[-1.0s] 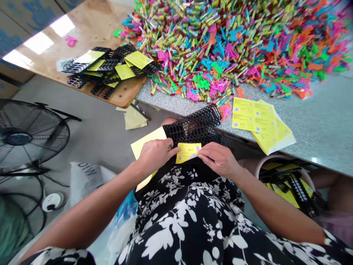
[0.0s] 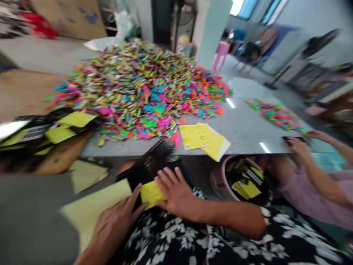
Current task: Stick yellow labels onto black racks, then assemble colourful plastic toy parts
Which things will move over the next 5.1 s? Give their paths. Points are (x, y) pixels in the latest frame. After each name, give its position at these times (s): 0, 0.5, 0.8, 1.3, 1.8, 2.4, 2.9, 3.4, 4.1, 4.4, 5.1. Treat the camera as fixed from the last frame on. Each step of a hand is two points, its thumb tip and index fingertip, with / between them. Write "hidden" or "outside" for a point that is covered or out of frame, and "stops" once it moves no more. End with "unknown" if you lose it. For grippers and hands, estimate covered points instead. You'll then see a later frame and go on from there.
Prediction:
yellow label: (153, 194) (155, 193) (81, 125) (67, 124) stops
black plastic rack: (154, 191) (139, 196) (70, 125) stops
yellow label backing sheet: (94, 212) (72, 259) (34, 254) (107, 202) (141, 184) (152, 195) (141, 199) (126, 211) (84, 257) outside outside
yellow label: hidden hidden hidden hidden (131, 162) (136, 172) (148, 178) (129, 186) (175, 175) (166, 180) (163, 216)
left hand: (141, 203)/(140, 187) (94, 223)/(84, 201) outside (67, 208)/(63, 181) (128, 178)/(134, 180) (145, 190)/(146, 185) (133, 204)/(135, 199) (108, 216)/(114, 212) unknown
right hand: (153, 208)/(154, 181) (164, 202)/(154, 184) (76, 146)/(88, 122) (117, 175)/(113, 170) (132, 163)/(130, 159) (135, 185)/(135, 181) (153, 167)/(154, 172) (137, 206)/(143, 183) (173, 159)/(175, 161) (176, 174)/(172, 173) (171, 202)/(164, 204)

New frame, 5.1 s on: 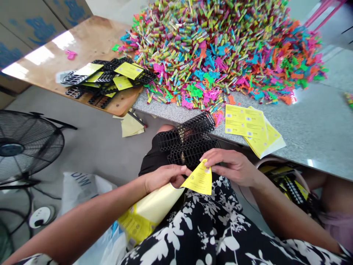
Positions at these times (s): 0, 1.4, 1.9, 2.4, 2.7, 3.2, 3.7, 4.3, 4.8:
yellow label backing sheet: (150, 211) (160, 199) (162, 196) (164, 197) (164, 198) (164, 198) (161, 201) (153, 202) (81, 214)
yellow label: (199, 179) (197, 152) (196, 151) (195, 152) (194, 152) (196, 153) (197, 152) (196, 154) (153, 120)
black plastic rack: (190, 153) (190, 153) (190, 153) (198, 153) (197, 152) (198, 153) (202, 154) (199, 153) (147, 124)
left hand: (189, 167)/(195, 183) (181, 152)/(183, 155) (181, 151)/(182, 153) (182, 152)/(181, 152) (183, 152)/(180, 144) (192, 162)/(189, 146) (190, 166)/(190, 147) (179, 167)/(174, 151) (138, 139)/(134, 141)
right hand: (211, 171)/(205, 170) (206, 148)/(203, 147) (205, 147)/(202, 146) (203, 150)/(200, 150) (204, 151)/(200, 148) (204, 153)/(199, 146) (191, 171)/(190, 152) (211, 151)/(220, 140) (205, 143)/(207, 135)

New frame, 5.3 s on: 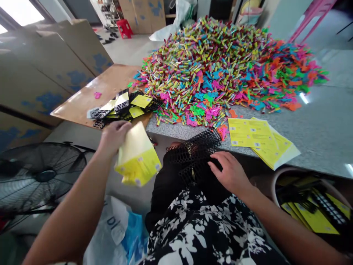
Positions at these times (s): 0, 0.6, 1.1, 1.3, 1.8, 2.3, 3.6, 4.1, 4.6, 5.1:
yellow label backing sheet: (156, 199) (194, 172) (195, 174) (197, 182) (201, 183) (203, 177) (204, 176) (227, 181) (187, 185) (152, 192)
yellow label: hidden hidden (197, 147) (198, 154) (201, 154) (202, 149) (208, 153) (214, 150) (195, 155) (200, 145)
right hand: (209, 163)/(209, 158) (193, 163)/(194, 165) (192, 156)/(195, 148) (192, 162)/(194, 154) (194, 162)/(192, 156) (200, 159)/(198, 154) (210, 150)/(207, 154) (218, 145)/(218, 151) (211, 151)/(208, 155) (207, 149)/(204, 149)

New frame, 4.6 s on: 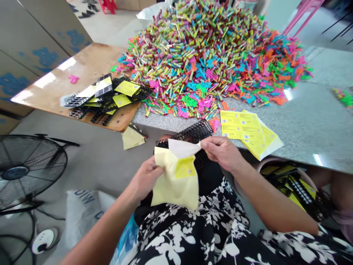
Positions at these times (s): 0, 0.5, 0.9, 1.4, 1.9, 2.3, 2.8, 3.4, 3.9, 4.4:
yellow label backing sheet: (176, 179) (139, 188) (156, 181) (159, 181) (160, 180) (161, 180) (159, 181) (155, 182) (103, 145) (108, 144)
yellow label: (184, 148) (191, 137) (174, 144) (177, 144) (178, 144) (180, 145) (179, 145) (178, 146) (114, 102) (103, 89)
black plastic rack: (176, 147) (176, 147) (176, 147) (176, 147) (176, 147) (179, 147) (181, 146) (180, 146) (117, 101) (108, 88)
left hand: (168, 168)/(170, 156) (149, 158)/(138, 174) (164, 155)/(166, 146) (167, 155)/(167, 138) (172, 152)/(171, 138) (173, 152)/(171, 141) (173, 152)/(168, 138) (170, 159)/(167, 140) (115, 120)/(93, 105) (103, 111)/(104, 112)
right hand: (201, 144)/(198, 147) (197, 141)/(195, 142) (183, 146)/(180, 146) (184, 146)/(181, 147) (186, 146)/(183, 147) (187, 146)/(188, 149) (181, 152)/(181, 136) (192, 152)/(193, 130) (195, 150)/(193, 134) (204, 155)/(197, 148)

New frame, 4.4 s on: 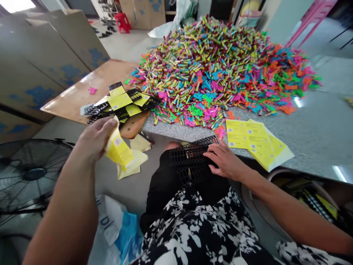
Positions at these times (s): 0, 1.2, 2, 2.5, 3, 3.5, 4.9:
yellow label backing sheet: (122, 150) (196, 153) (197, 157) (83, 200) (132, 205) (170, 208) (176, 201)
yellow label: hidden (205, 138) (215, 142) (221, 152) (188, 188) (197, 169) (197, 160)
black plastic rack: (190, 155) (190, 155) (190, 155) (190, 155) (190, 155) (190, 155) (196, 160)
left hand: (121, 121)/(121, 121) (193, 154)/(191, 153) (179, 156)/(181, 156) (91, 153)/(90, 154) unknown
right hand: (211, 164)/(204, 156) (196, 149)/(194, 142) (212, 136)/(209, 139) (228, 145)/(223, 145) (208, 170)/(201, 171) (205, 164)/(202, 159) (204, 156)/(203, 155)

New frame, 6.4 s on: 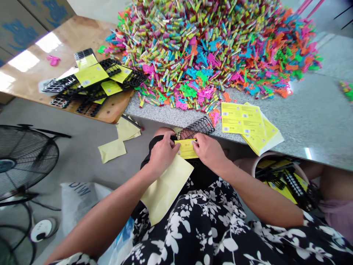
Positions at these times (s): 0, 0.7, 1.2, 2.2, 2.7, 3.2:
yellow label backing sheet: (167, 187) (152, 190) (145, 186) (155, 156) (172, 174) (161, 177)
yellow label: (186, 149) (186, 149) (182, 150) (93, 67) stops
black plastic rack: (186, 148) (186, 150) (183, 150) (91, 71) stops
left hand: (177, 145)/(175, 135) (180, 156)/(177, 142) (171, 161)/(166, 141) unknown
right hand: (195, 142)/(194, 142) (191, 153)/(192, 138) (198, 153)/(203, 134) (177, 169)/(188, 130) (172, 155)/(172, 143) (186, 163)/(192, 140)

